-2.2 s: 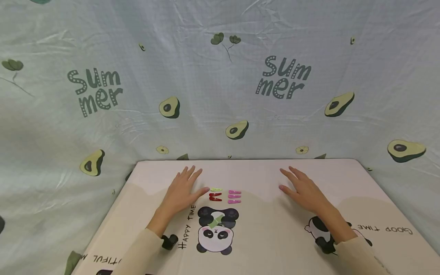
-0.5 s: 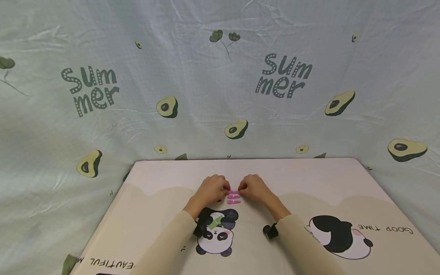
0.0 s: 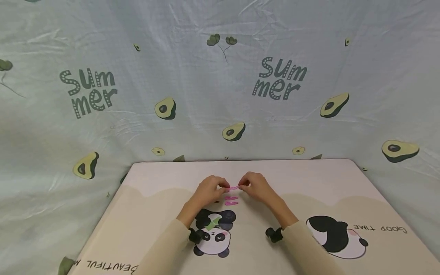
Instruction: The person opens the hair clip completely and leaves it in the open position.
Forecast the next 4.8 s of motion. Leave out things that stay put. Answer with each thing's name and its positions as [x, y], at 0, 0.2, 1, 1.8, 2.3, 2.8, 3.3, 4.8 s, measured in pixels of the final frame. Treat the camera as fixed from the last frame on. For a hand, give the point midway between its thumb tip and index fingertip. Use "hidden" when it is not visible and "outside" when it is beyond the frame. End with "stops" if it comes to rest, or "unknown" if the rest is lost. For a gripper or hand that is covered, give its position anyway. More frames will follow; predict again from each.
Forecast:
pink snap hair clip: [234, 188] [235, 185] [244, 187] [243, 190] stops
left hand: [227, 189] [228, 187] [236, 188] [235, 191] stops
right hand: [237, 187] [238, 185] [248, 189] [248, 192] [247, 193] [249, 195] stops

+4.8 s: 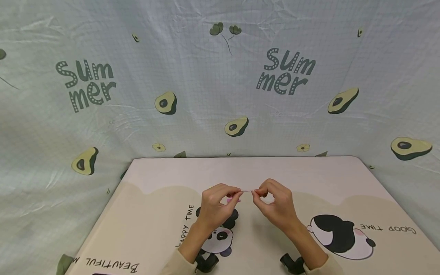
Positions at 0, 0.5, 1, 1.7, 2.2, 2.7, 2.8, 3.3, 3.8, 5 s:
pink snap hair clip: [247, 191] [247, 191] [247, 190] [247, 187] [256, 181] [261, 179] [262, 181] [260, 185] stops
left hand: [238, 192] [238, 192] [238, 192] [238, 189] [246, 183] [253, 181] [253, 182] [250, 186] [249, 186] [240, 181]
right hand: [254, 196] [253, 196] [253, 196] [252, 191] [262, 185] [266, 182] [266, 184] [264, 189] [263, 189] [259, 184]

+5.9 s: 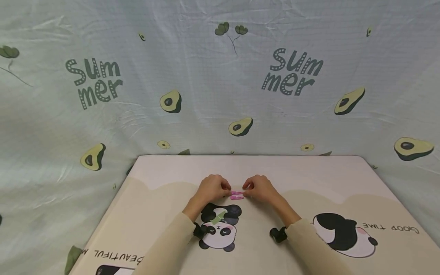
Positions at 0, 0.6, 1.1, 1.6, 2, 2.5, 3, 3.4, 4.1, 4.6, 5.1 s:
pink snap hair clip: [237, 192] [237, 192] [237, 188] [242, 182] [247, 185] [249, 186] stops
left hand: [228, 191] [229, 191] [229, 186] [233, 182] [239, 187] [242, 188] stops
right hand: [241, 192] [239, 192] [240, 188] [246, 184] [251, 186] [254, 188] stops

